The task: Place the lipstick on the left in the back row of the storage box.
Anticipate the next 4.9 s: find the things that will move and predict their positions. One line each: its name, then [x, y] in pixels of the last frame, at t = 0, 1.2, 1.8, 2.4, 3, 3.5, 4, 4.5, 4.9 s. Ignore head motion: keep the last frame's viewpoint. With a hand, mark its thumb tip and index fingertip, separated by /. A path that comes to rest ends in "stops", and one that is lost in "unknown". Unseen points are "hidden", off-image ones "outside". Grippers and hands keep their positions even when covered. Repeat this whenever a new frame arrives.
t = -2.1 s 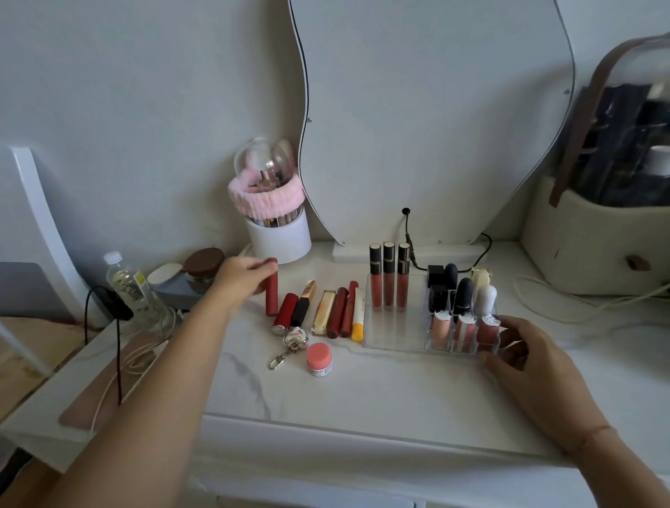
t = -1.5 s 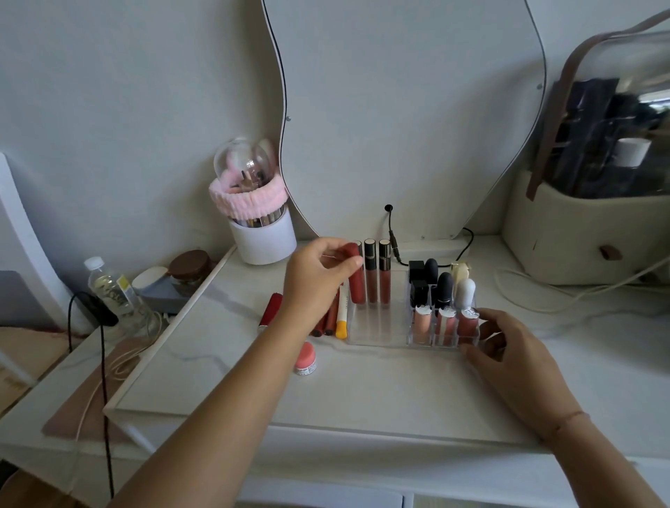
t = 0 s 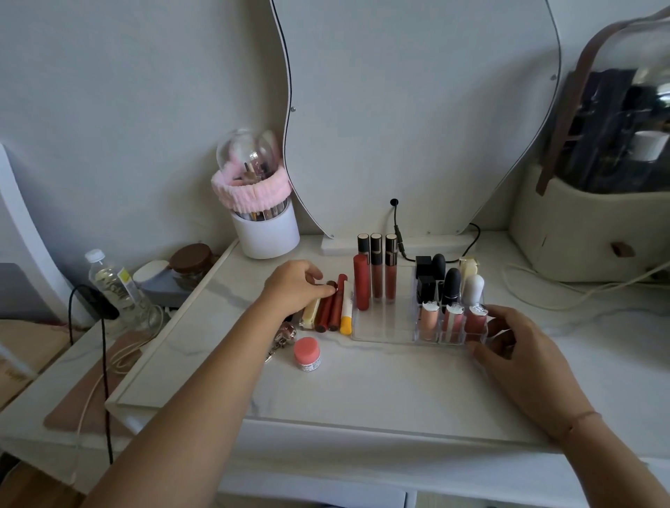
cream and gold square lipstick: [311, 312] [364, 293] [366, 298] stops
slim black and gold lipstick: [289, 300] [289, 300] [289, 300] [290, 302] [339, 202] [405, 233] [400, 270] stops
left hand: [334, 286]/[323, 277] [361, 271]/[357, 257] [369, 290]/[356, 268] [307, 278]/[297, 283] [337, 170]/[351, 165] [406, 209]/[410, 193] [403, 253]/[407, 235] [413, 258]/[410, 237] [329, 215]/[328, 214]

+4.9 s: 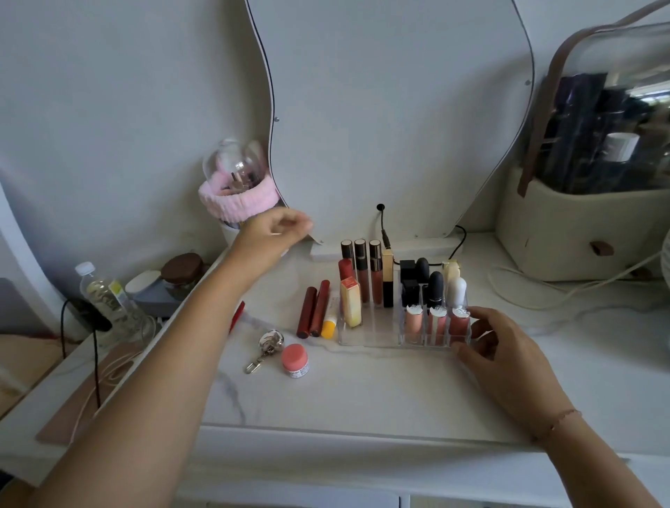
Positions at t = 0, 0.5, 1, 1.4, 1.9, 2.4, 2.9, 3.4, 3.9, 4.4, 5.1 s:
red lipstick with silver ends: [237, 315] [232, 312] [337, 259] [373, 260] [372, 283] [368, 298] stops
dark red lip gloss tube: [307, 312] [307, 312] [307, 312] hidden hidden hidden hidden [307, 312] [297, 290] [381, 257] [389, 287]
left hand: [313, 222]/[312, 222] [247, 310]/[237, 312] [335, 239]/[332, 225] [375, 246]/[369, 229] [376, 274]/[374, 254] [375, 286]/[368, 279] [361, 256]/[350, 250] [316, 289]/[302, 299] [295, 270]/[295, 277] [385, 244]/[385, 223] [395, 274]/[391, 259]

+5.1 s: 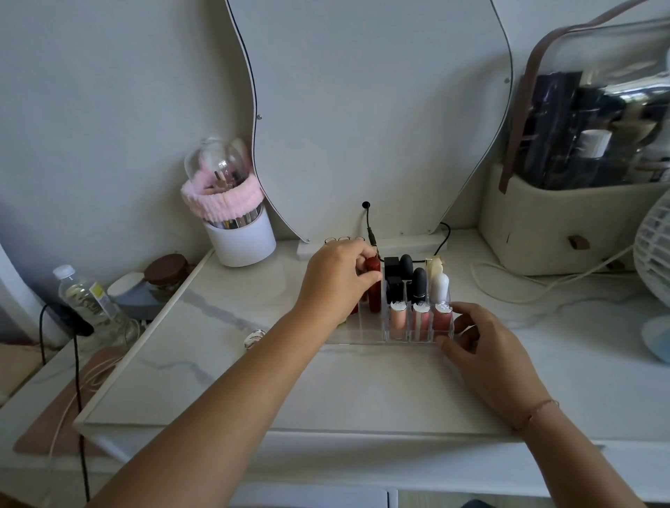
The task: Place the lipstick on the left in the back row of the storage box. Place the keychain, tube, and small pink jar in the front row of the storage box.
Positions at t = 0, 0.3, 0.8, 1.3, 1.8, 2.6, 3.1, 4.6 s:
long slim red lip gloss: [301, 311] [301, 311] [301, 311] [305, 309] [276, 250] [360, 277] [361, 276] [361, 271]
white tube with yellow cap: [309, 319] [309, 319] [309, 319] [309, 319] [309, 319] [309, 319] [309, 319] [340, 257]
left hand: [379, 271]/[375, 257] [377, 269]/[375, 253] [312, 233]/[305, 228] [320, 284]/[297, 286] [266, 218]/[269, 218] [367, 260]/[365, 244] [365, 257]/[361, 238] [340, 231]/[336, 225]

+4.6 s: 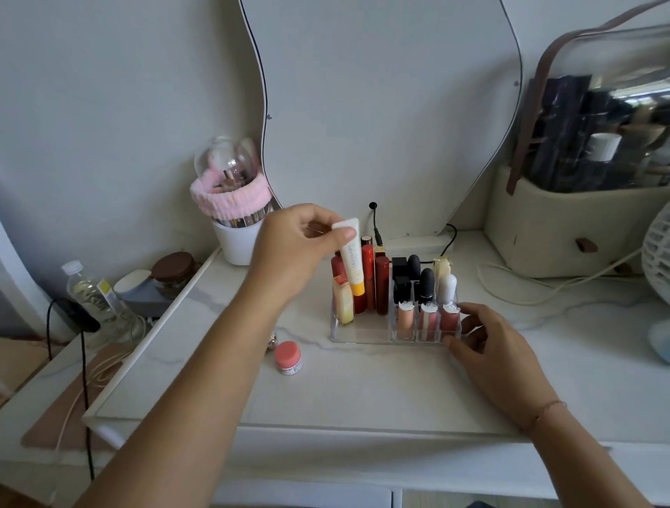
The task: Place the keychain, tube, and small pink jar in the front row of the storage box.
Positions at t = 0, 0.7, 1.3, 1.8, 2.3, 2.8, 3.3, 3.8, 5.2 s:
white tube with yellow cap: [352, 256] [361, 291] stops
silver charm keychain: [271, 342] [271, 342] [271, 342] [271, 342] [258, 340] [256, 343] [262, 311] [345, 271] [353, 327]
left hand: [350, 231]/[346, 225] [368, 269]/[358, 263] [363, 275]/[352, 264] [282, 277]/[276, 276] [276, 336]/[271, 329] [281, 343]/[264, 333] [267, 315]/[264, 296] [347, 279]/[346, 255] [355, 333]/[360, 315]

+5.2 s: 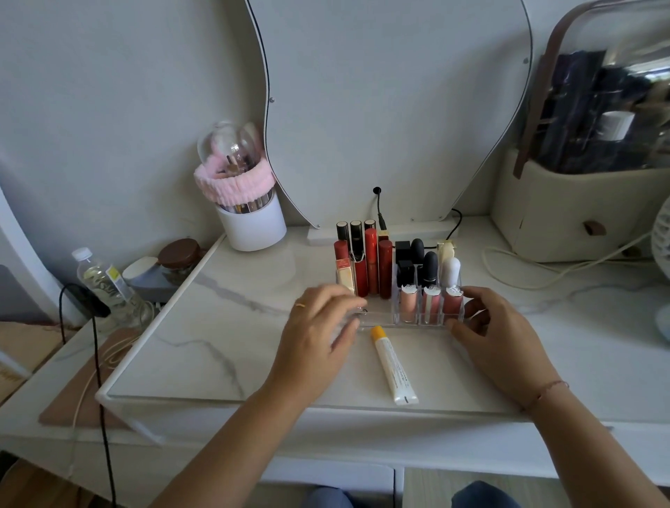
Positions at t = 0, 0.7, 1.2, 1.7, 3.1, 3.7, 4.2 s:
white tube with yellow cap: [394, 366] [386, 362] [389, 353] [384, 287] [362, 272] stops
left hand: [357, 315]/[363, 298] [409, 377]/[400, 346] [384, 358]/[389, 331] [387, 305]/[385, 282] [362, 255]/[360, 245] [364, 258]/[358, 242] [307, 325]/[300, 302]

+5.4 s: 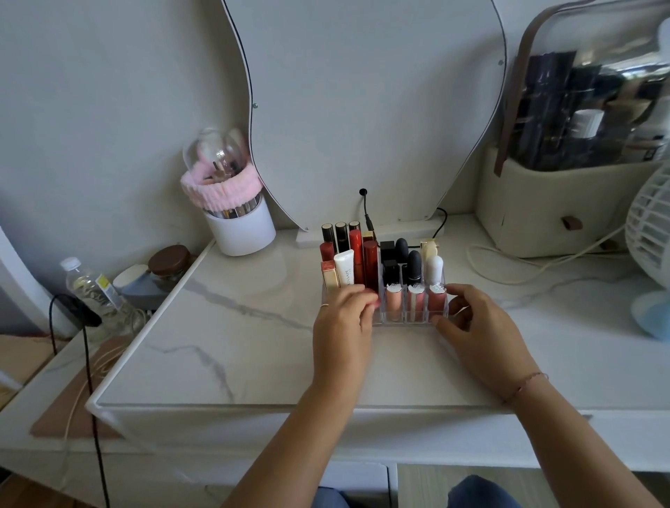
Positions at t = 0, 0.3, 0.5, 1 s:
left hand: [369, 303]/[375, 296] [371, 305]/[368, 292] [372, 305]/[362, 295] [346, 316]/[339, 292]

